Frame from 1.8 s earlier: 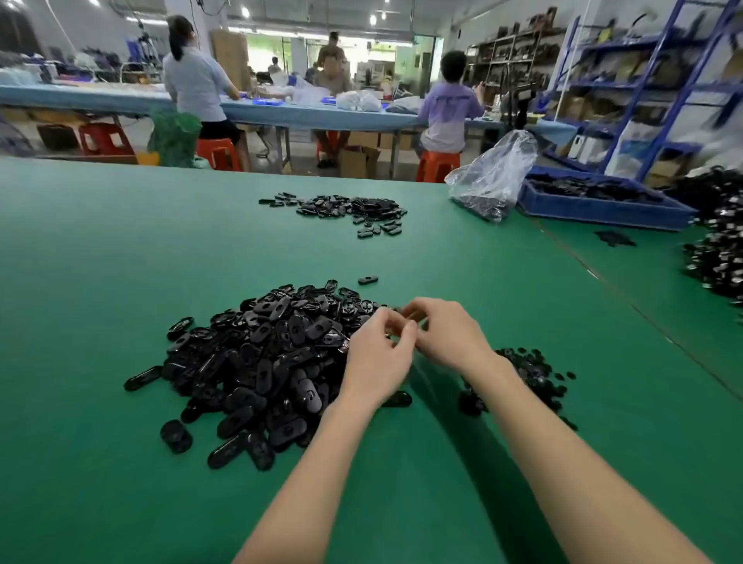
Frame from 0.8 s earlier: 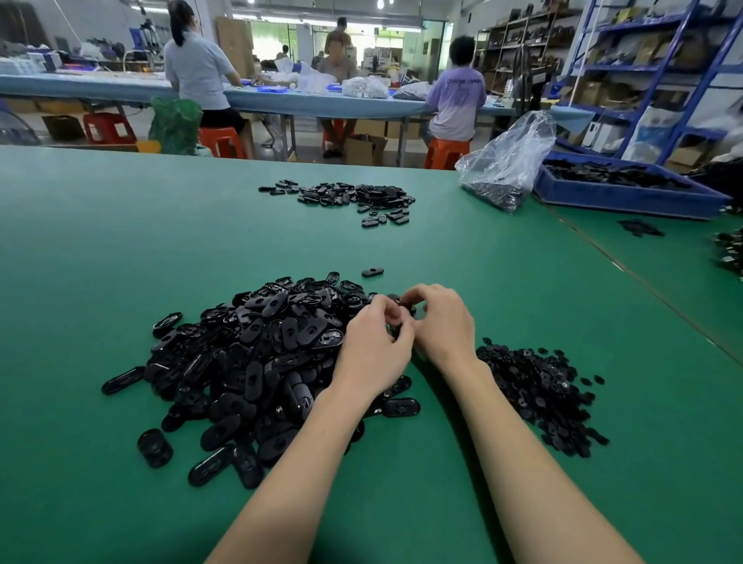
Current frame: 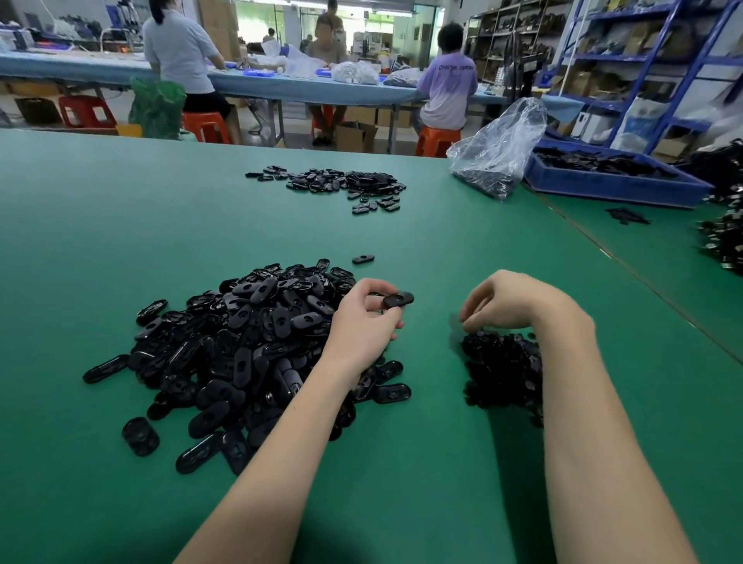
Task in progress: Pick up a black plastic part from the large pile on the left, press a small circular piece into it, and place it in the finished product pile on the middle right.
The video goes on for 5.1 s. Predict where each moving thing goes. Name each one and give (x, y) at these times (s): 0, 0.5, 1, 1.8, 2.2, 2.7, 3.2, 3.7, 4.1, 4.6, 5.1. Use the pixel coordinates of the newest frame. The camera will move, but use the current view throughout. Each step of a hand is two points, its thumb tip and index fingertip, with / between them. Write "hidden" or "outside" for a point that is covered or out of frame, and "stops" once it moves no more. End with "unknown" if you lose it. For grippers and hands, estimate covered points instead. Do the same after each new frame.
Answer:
black oval plastic part: (398, 299) (400, 303) (397, 301) (391, 289) (383, 287) (385, 282) (387, 283) (382, 283) (378, 286) (379, 284) (386, 280)
left hand: (395, 309)/(395, 294) (396, 316)/(398, 298) (392, 314)/(391, 297) (392, 302)/(383, 279) (384, 296)/(378, 274) (383, 289)/(377, 269) (387, 290)/(386, 271) (385, 288)/(377, 278) (384, 287)/(378, 280) (386, 286)/(380, 279) (385, 283)/(375, 268)
right hand: (464, 327)/(461, 323) (457, 343)/(458, 338) (465, 341)/(465, 337) (401, 290)/(397, 285) (402, 281)/(400, 278) (391, 281)/(403, 275) (391, 280)/(404, 271) (391, 279)/(397, 282) (387, 286)/(391, 286) (389, 285)/(396, 285) (396, 280)/(400, 277)

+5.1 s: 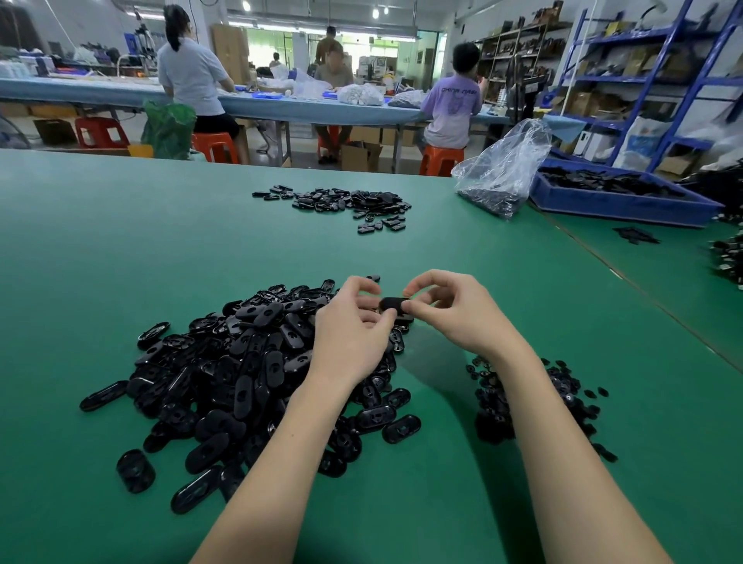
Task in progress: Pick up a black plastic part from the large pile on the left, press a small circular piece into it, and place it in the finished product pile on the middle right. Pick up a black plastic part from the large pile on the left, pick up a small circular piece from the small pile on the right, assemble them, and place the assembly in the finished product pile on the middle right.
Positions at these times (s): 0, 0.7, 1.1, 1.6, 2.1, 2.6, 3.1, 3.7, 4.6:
black oval plastic part: (394, 305) (400, 279) stops
black oval plastic part: hidden hidden hidden hidden hidden hidden hidden (394, 329) (406, 306)
pile of small black discs: (520, 397) (520, 397) (520, 397) (520, 397) (516, 393) (479, 371) (459, 361) (466, 357) (466, 357)
left hand: (392, 308)/(382, 292) (405, 333)/(408, 316) (405, 332)/(408, 317) (423, 342)/(421, 328) (426, 346)/(422, 329) (427, 342)/(421, 326) (410, 336)/(411, 324) (399, 339)/(388, 318) (386, 325)/(374, 303)
right hand: (404, 305)/(408, 301) (407, 273)/(410, 272) (425, 284)/(428, 285) (454, 378)/(503, 333) (463, 380)/(508, 351) (439, 343)/(472, 324) (437, 311)/(444, 311) (396, 322)/(396, 317) (418, 303)/(414, 304)

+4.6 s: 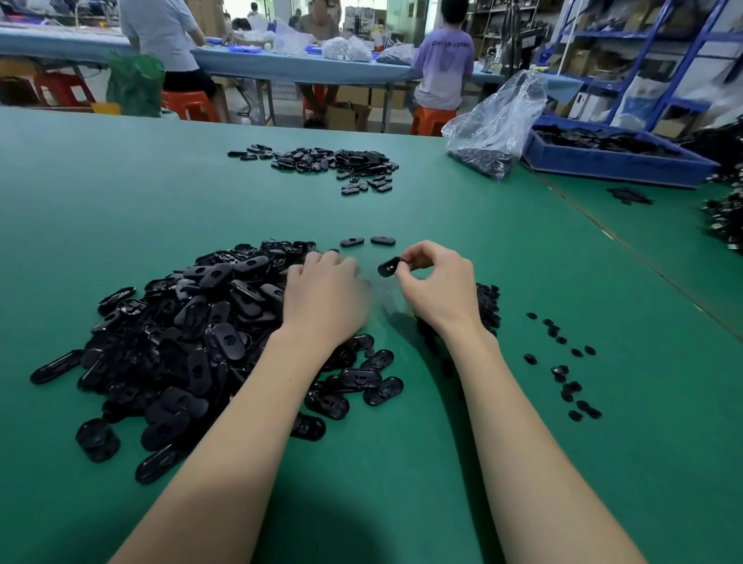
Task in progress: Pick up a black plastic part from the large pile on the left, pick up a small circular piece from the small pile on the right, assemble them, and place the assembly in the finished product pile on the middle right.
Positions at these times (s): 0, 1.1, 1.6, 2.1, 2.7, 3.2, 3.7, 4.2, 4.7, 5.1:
black oval plastic part: (390, 266) (382, 274) (378, 271) (378, 263) (379, 262) (378, 263) (374, 261) (371, 254) (378, 236) (385, 232)
small black disc: hidden (411, 296) (392, 258) (390, 262) (382, 264) hidden hidden hidden hidden hidden
left hand: (369, 286)/(357, 264) (375, 276)/(381, 260) (370, 273)/(369, 260) (375, 278)/(378, 255) (374, 282)/(382, 260) (377, 273)/(383, 262) (375, 273)/(378, 261) (372, 263)/(373, 251) (380, 279)/(380, 278) (392, 283)/(387, 272)
right hand: (402, 262)/(399, 264) (419, 280)/(416, 279) (395, 255)/(395, 257) (391, 261)/(393, 260) (386, 262)/(391, 263) (380, 264)/(390, 265) (381, 266)/(390, 267) (382, 257)/(387, 251) (380, 234)/(386, 229) (387, 232)/(397, 229)

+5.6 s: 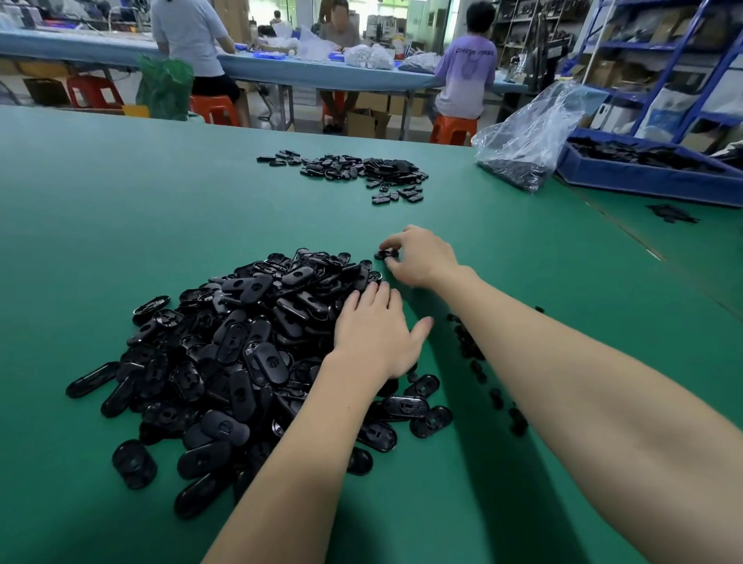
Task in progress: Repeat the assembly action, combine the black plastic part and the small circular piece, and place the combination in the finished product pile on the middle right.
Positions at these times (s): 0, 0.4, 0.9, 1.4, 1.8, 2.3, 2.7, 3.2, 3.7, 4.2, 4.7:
black oval plastic part: (387, 254) (405, 251) (437, 294) (429, 292) (429, 286) (426, 281) (423, 284) (429, 280) (423, 281) (417, 283) (413, 272)
small black disc: hidden hidden hidden (450, 316) (441, 274) (431, 281) (425, 286) hidden hidden hidden hidden
left hand: (426, 313)/(390, 281) (423, 308)/(385, 279) (433, 298)/(445, 291) (420, 297)/(427, 278) (426, 291)/(424, 272) (424, 292)/(422, 271) (422, 292)/(424, 272) (419, 289)/(421, 272) (423, 290)/(415, 278) (417, 289)/(410, 279) (407, 272)/(402, 255)
right hand: (389, 255)/(378, 246) (406, 249)/(407, 249) (443, 291)/(440, 276) (453, 312)/(453, 312) (445, 275)/(445, 274) (432, 280)/(434, 277) (426, 288)/(432, 286) (429, 277)/(432, 281) (429, 284)/(434, 288) (421, 285)/(433, 289) (418, 276)/(419, 266)

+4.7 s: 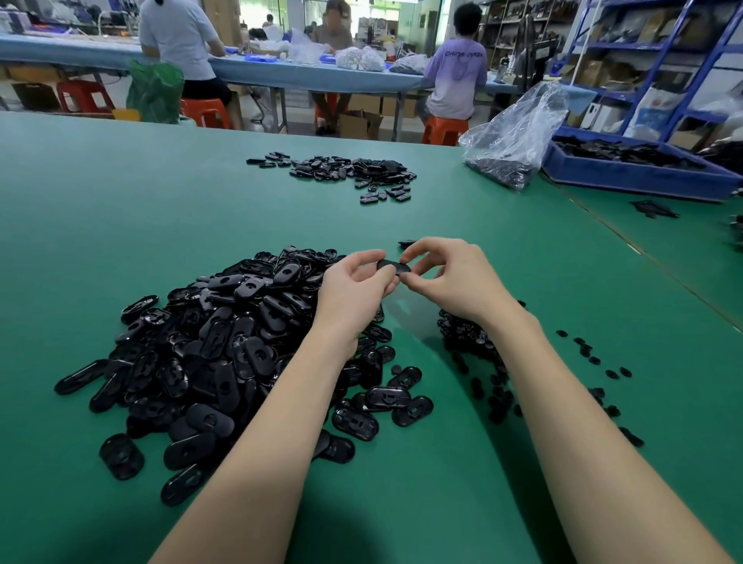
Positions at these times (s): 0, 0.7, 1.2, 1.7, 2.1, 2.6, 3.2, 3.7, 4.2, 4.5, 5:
black oval plastic part: (394, 267) (415, 249) (421, 252) stops
black oval plastic part: (405, 379) (405, 379) (405, 378) (411, 327) (415, 287) (399, 277) (404, 276) (410, 277) (402, 274) stops
small black disc: (396, 370) (396, 370) (396, 370) (396, 370) (396, 370) (395, 371) (416, 289) (414, 279) hidden hidden hidden
left hand: (389, 268)/(384, 252) (388, 269)/(388, 268) (396, 274)/(395, 278) (400, 274)/(404, 279) (415, 280)/(421, 286) (392, 290)/(401, 271) (396, 293)/(402, 271) (405, 294)/(410, 275) (393, 285)/(404, 273) (401, 274)/(406, 264) (402, 282)/(407, 272)
right hand: (400, 271)/(401, 262) (424, 248)/(430, 238) (412, 372)/(409, 364) (426, 315)/(419, 317) (434, 281)/(429, 278) (400, 374)/(388, 364) (420, 290)/(416, 286) (419, 274)/(422, 275) (406, 270)/(418, 271) (404, 267)/(411, 268) (411, 279)/(415, 278)

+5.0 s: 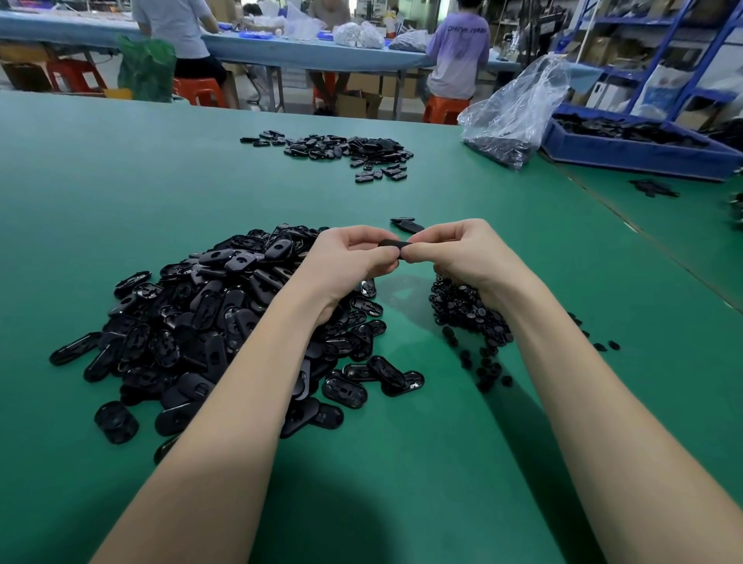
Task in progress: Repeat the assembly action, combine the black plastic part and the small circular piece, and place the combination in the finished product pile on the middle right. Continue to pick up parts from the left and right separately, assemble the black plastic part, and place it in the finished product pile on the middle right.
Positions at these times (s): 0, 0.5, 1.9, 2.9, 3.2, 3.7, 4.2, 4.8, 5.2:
black oval plastic part: (395, 245) (398, 249) hidden (419, 236) stops
black oval plastic part: hidden hidden (367, 286) (388, 285) (413, 271) (397, 278) (403, 271) (404, 260) (406, 261)
small black disc: hidden hidden hidden hidden hidden hidden (433, 299) (421, 262) (415, 263)
left hand: (393, 256)/(398, 246) (400, 258)/(401, 248) (340, 233)/(365, 231) (375, 258)/(389, 254) (403, 265)/(407, 260) (386, 283)/(399, 270) (396, 269)/(396, 267) (386, 264)/(399, 251) (396, 265)/(406, 251)
right hand: (402, 253)/(406, 252) (407, 256)/(416, 259) (396, 249)/(396, 249) (397, 281)/(396, 280) (419, 263)/(419, 273) (443, 308)/(430, 304) (441, 298)/(436, 296) (424, 265)/(422, 261) (414, 256)/(421, 245)

